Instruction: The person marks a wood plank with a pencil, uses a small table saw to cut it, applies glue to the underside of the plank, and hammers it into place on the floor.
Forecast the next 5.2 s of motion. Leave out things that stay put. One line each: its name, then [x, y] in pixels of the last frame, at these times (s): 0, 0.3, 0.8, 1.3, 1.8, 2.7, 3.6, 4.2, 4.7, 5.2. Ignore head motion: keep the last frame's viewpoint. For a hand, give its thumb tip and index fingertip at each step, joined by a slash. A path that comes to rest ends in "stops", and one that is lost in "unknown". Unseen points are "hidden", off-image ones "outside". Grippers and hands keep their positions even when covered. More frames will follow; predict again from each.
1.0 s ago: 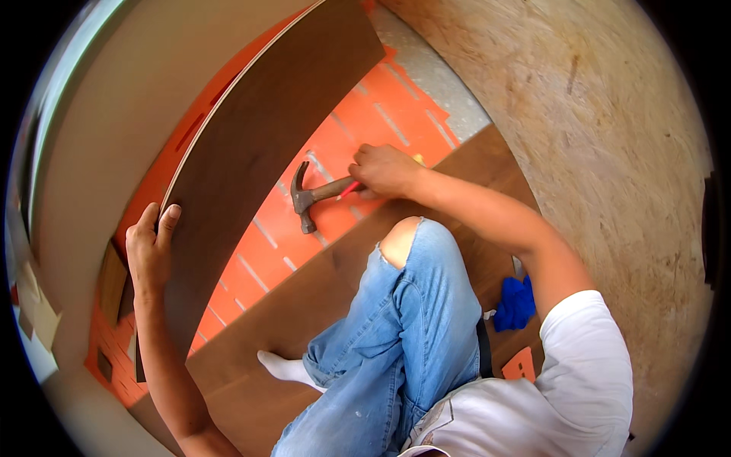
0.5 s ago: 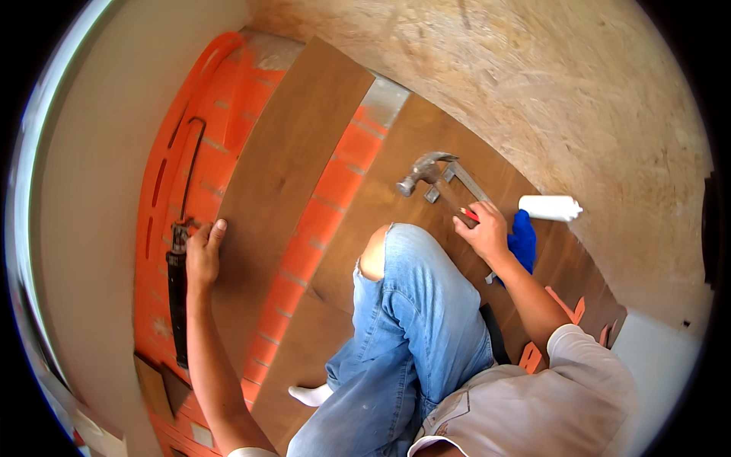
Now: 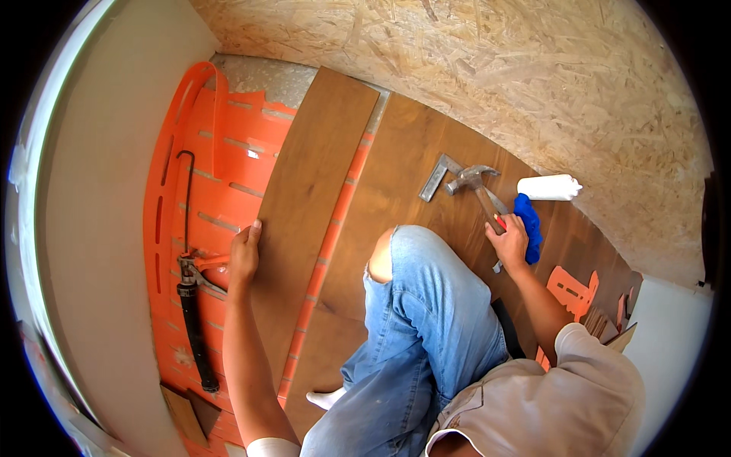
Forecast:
long brown wood plank: [299, 217] [303, 228] [298, 231] [300, 233] [301, 226] [307, 245] [308, 240] [305, 237] [301, 243] [288, 227]
claw hammer: [482, 194] [476, 191] [472, 189] [462, 196] [451, 206] [411, 290] stops
red pencil: [501, 223] [501, 217] [502, 210] [497, 210] [497, 201] [297, 148] [272, 268] [315, 283] [313, 285] [317, 308]
left hand: [256, 220]/[258, 236] [268, 230]/[261, 234] [250, 363]/[240, 369] [248, 370]/[260, 376] [250, 367]/[259, 375] [257, 374]/[262, 381] [273, 360]/[258, 371] [271, 358]/[256, 368] [272, 362]/[258, 372] [271, 374]/[258, 369]
right hand: [489, 225]/[500, 222] [487, 220]/[497, 216] [487, 213]/[498, 210] [481, 215]/[495, 210] [488, 194]/[491, 189] [300, 151]/[299, 137] [278, 277]/[262, 274] [308, 302]/[311, 296] [306, 300]/[311, 297] [286, 323]/[285, 311]

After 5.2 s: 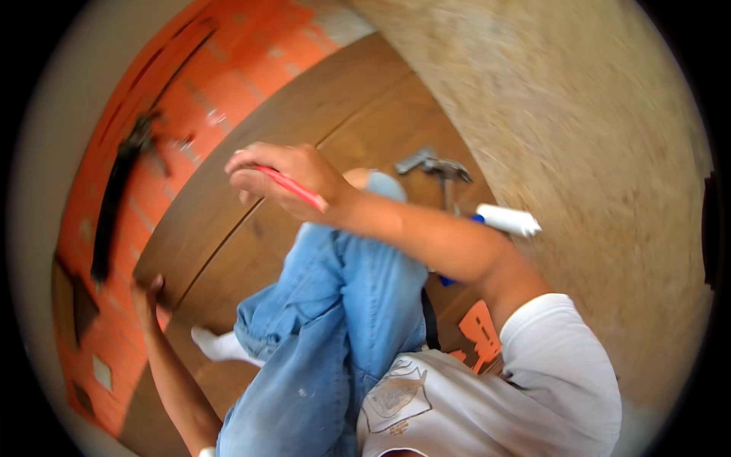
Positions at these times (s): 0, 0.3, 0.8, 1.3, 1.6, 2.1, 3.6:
claw hammer: [448, 183] [449, 180] [441, 178] [453, 255] [450, 254] [450, 253] hidden
red pencil: [290, 186] [453, 226] [433, 206] [447, 287] [445, 284] [447, 279] [259, 197]
metal try square: [424, 157] [424, 157] [424, 157] [424, 157] [432, 150] [394, 105] [202, 187]
left hand: [159, 279]/[148, 268] [154, 279]/[137, 281] [229, 166]/[224, 137] [390, 157]/[389, 130] [401, 168]/[398, 132] [339, 102]/[339, 96] [185, 187]/[182, 165]
right hand: [247, 181]/[248, 174] [441, 213]/[448, 206] [423, 204]/[441, 193] [437, 281]/[454, 273] [432, 279]/[451, 271] [435, 273]/[452, 268] [243, 200]/[245, 192]

